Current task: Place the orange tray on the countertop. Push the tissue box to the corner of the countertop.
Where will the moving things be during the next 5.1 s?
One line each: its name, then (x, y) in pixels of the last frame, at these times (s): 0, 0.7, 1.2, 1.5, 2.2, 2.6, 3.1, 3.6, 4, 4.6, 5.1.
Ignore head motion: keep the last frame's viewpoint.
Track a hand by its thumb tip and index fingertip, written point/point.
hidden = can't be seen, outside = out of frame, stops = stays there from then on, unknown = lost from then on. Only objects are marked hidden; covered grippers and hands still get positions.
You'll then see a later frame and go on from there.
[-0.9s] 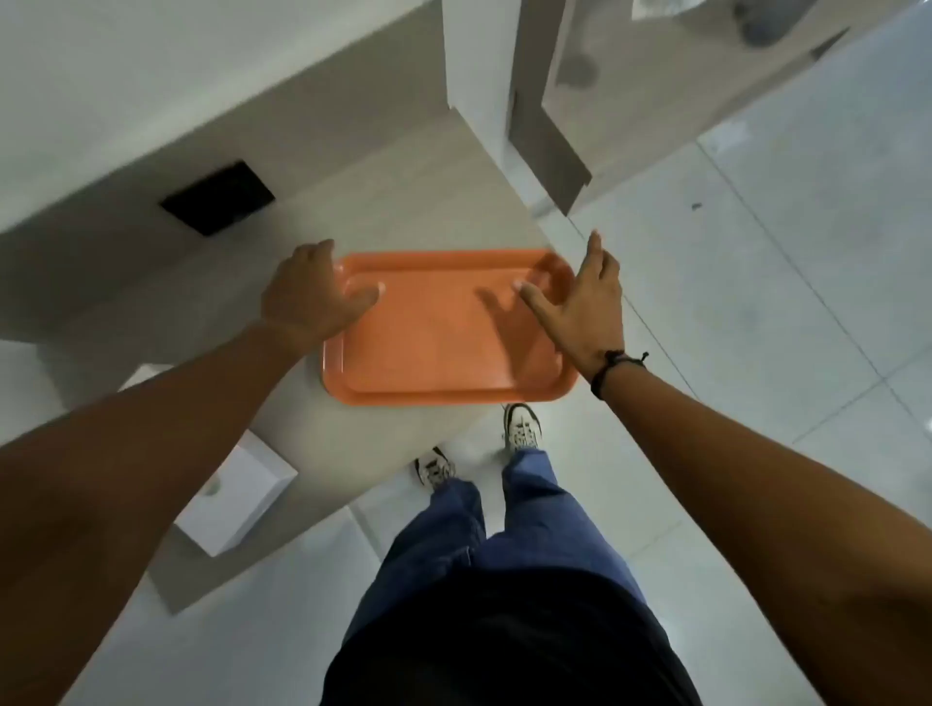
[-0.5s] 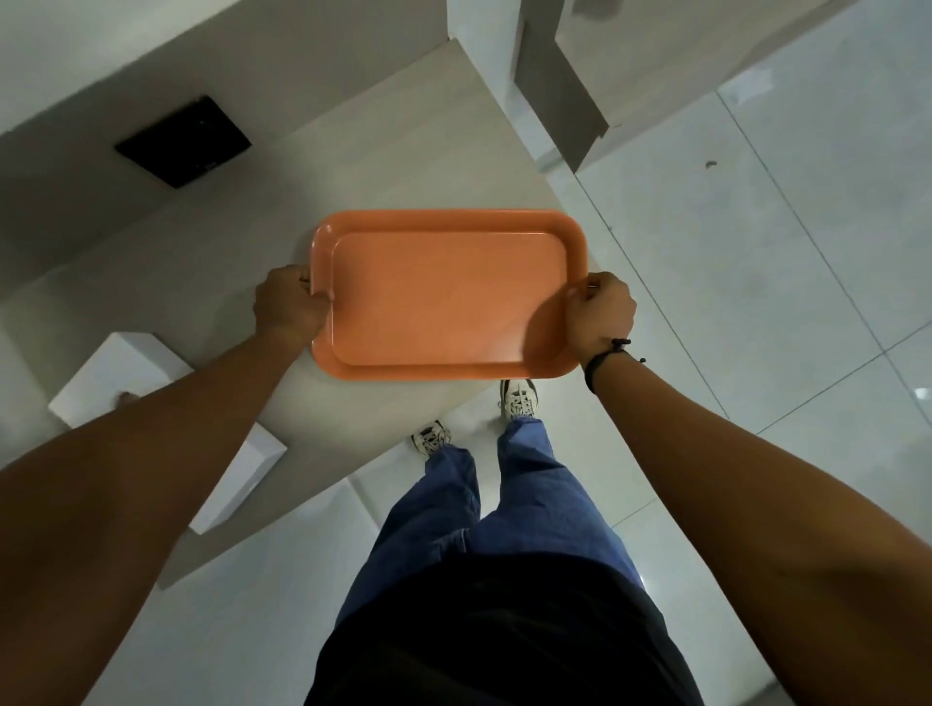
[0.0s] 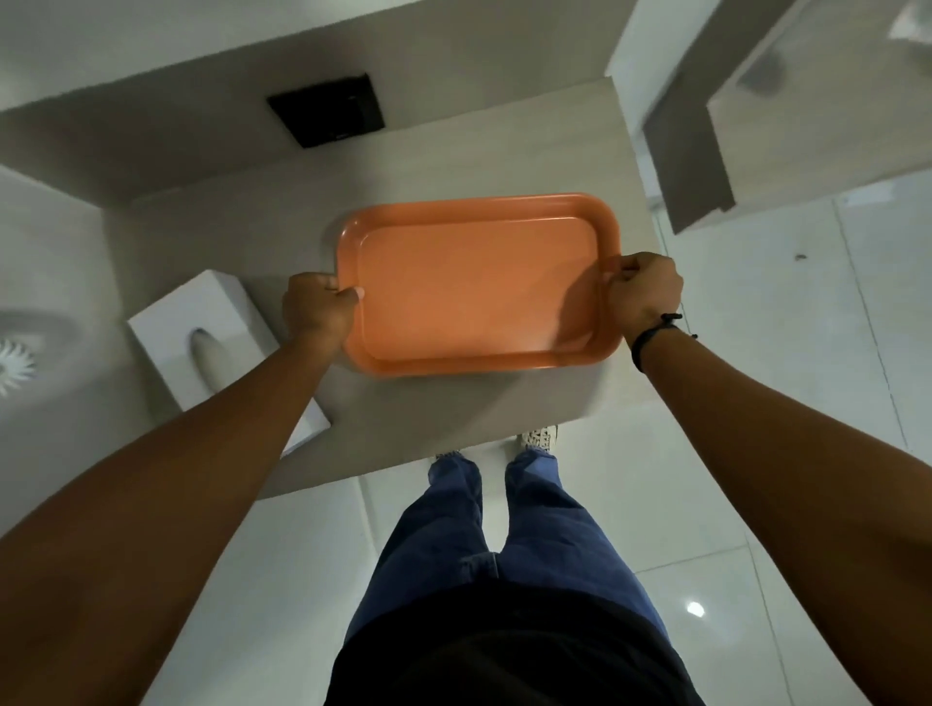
orange plastic tray: (479, 285) (424, 242) (420, 238) (416, 222) (408, 209) stops
white tissue box: (223, 364) (223, 364) (223, 364) (223, 364) (223, 364) (223, 364) (212, 357) (168, 286) (158, 278) (147, 276) (132, 272)
left hand: (361, 290)/(356, 297) (303, 266)/(302, 283) (419, 353)/(364, 306) (415, 337)/(358, 288) (383, 314)/(309, 272) (293, 377)/(189, 385) (276, 369)/(177, 364) (226, 313)/(129, 281) (204, 308)/(110, 289) (221, 351)/(137, 343) (210, 346)/(124, 338)
right hand: (623, 280)/(614, 269) (553, 204)/(552, 194) (486, 325)/(502, 268) (477, 315)/(497, 251) (427, 310)/(448, 239) (369, 416)/(351, 347) (368, 413)/(348, 345) (368, 412)/(348, 347) (311, 389)/(307, 322) (175, 261)/(197, 260) (158, 256)/(183, 252)

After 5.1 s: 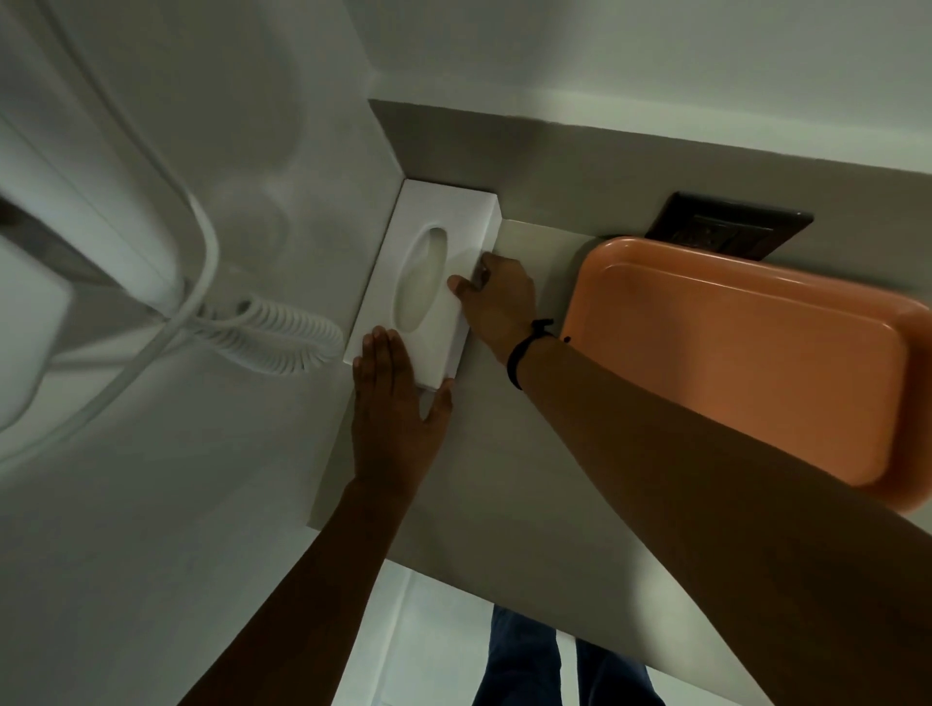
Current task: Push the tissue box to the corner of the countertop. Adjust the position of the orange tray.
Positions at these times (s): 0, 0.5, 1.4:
orange plastic tray: (750, 367) (740, 367) (729, 360)
left hand: (443, 382)/(379, 336) (594, 339)/(569, 326) (569, 330)/(562, 334)
right hand: (455, 278)/(471, 281) (906, 364)/(913, 351) outside

